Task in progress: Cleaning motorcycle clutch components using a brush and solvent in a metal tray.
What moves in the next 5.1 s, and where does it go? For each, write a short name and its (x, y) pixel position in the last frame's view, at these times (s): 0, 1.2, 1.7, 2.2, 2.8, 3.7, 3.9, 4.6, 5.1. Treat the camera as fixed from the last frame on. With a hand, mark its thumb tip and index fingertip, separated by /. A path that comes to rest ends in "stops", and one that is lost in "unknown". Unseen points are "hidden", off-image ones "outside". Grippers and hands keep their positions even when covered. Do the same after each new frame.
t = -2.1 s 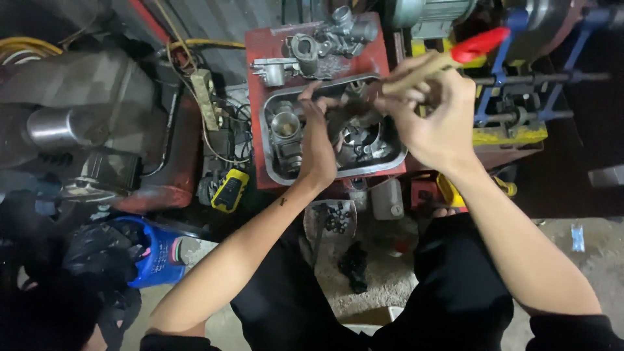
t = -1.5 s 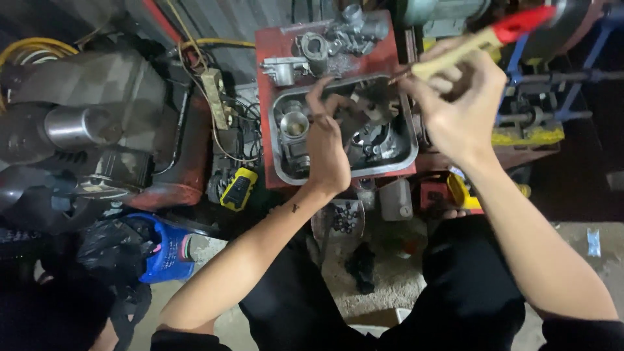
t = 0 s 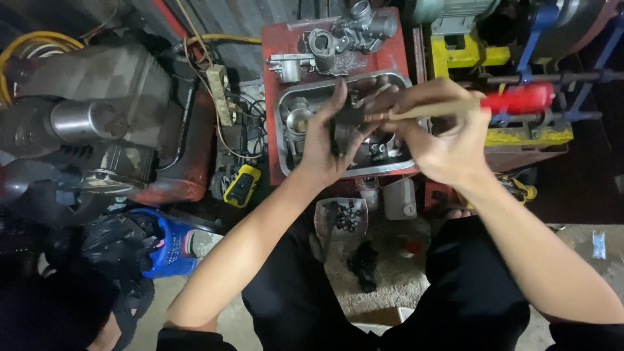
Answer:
wooden paintbrush with red-tipped handle: (441, 107) (435, 95) (415, 95) (458, 67) (435, 77) (436, 85) (461, 77) (447, 80) (468, 64)
dark curved clutch shoe: (345, 121) (344, 113) (355, 127) (357, 122) (358, 121) (360, 116) (360, 113) (365, 119) (375, 121)
left hand: (343, 86)/(374, 91) (336, 79)/(370, 88) (306, 100)/(358, 66) (304, 96)/(354, 71) (311, 101)/(341, 64) (315, 104)/(332, 62) (317, 104)/(333, 63) (328, 108)/(334, 59) (344, 114)/(343, 57)
right hand: (392, 121)/(392, 118) (380, 133)/(390, 115) (383, 115)/(387, 103) (418, 85)/(415, 71) (404, 103)/(400, 94) (411, 106)/(401, 97) (410, 96)/(409, 91) (413, 101)/(411, 93) (415, 91)/(426, 77)

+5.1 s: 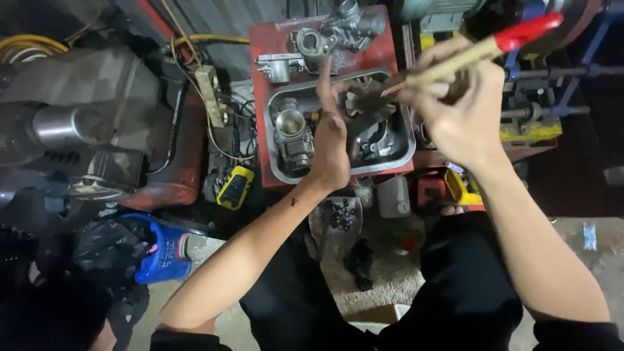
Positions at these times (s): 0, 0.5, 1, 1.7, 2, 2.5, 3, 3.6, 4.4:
wooden paintbrush with red-tipped handle: (453, 64) (451, 50) (433, 69) (449, 54) (451, 55) (436, 65) (440, 69) (439, 69) (444, 59)
dark curved clutch shoe: (363, 123) (361, 120) (353, 124) (359, 119) (356, 121) (358, 121) (354, 121) (348, 119) (352, 116)
left hand: (330, 116)/(329, 59) (320, 118)/(325, 60) (316, 124)/(319, 59) (321, 120)/(323, 57) (318, 117)/(324, 59) (320, 117)/(329, 61) (320, 110)/(327, 62) (311, 113)/(320, 58) (315, 106)/(323, 60)
right hand: (402, 91)/(412, 78) (407, 76)/(422, 63) (398, 99)/(410, 80) (409, 85)/(419, 67) (408, 83)/(422, 66) (400, 92)/(412, 73) (397, 97)/(412, 80) (398, 94)/(415, 74) (403, 87)/(410, 72)

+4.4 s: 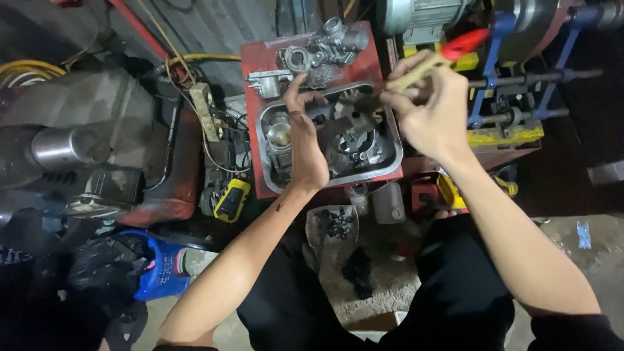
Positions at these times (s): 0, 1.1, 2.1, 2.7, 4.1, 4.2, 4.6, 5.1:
wooden paintbrush with red-tipped handle: (419, 72) (405, 95) (385, 140) (372, 176) (437, 161) (431, 176) (415, 171) (459, 156)
dark curved clutch shoe: (336, 129) (335, 133) (338, 159) (340, 172) (346, 177) (338, 180) (354, 180) (360, 163)
left hand: (299, 121)/(307, 78) (302, 123)/(313, 80) (277, 128)/(360, 127) (286, 139)/(358, 136) (292, 162)/(350, 144) (292, 158)/(344, 152) (301, 158)/(360, 139) (310, 144)/(366, 129)
right hand: (384, 99)/(388, 86) (372, 116)/(378, 99) (370, 153)/(365, 145) (357, 192)/(363, 191) (381, 178)/(396, 170) (367, 198)/(385, 185) (375, 200)/(385, 189) (399, 175)/(410, 167)

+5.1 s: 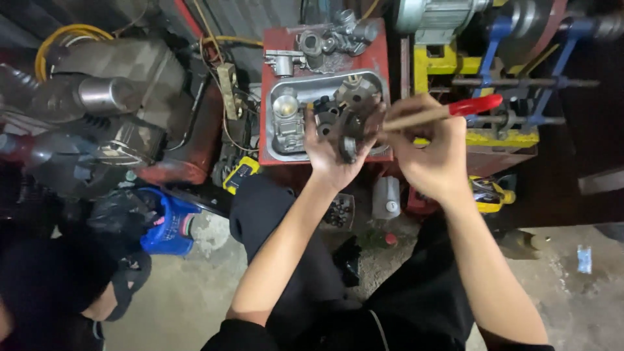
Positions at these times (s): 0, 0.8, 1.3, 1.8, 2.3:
wooden paintbrush with red-tipped handle: (421, 118) (384, 108) (371, 126) (380, 119) (372, 101)
dark curved clutch shoe: (348, 131) (333, 137) (335, 146) (334, 143) (329, 135)
left hand: (306, 107)/(357, 100) (288, 123)/(336, 118) (288, 124)/(340, 119) (290, 120)/(344, 119) (286, 115)/(341, 116)
right hand: (371, 132)/(379, 123) (356, 122)/(358, 126) (347, 134)/(344, 132) (354, 127)/(351, 126) (361, 121)/(347, 119)

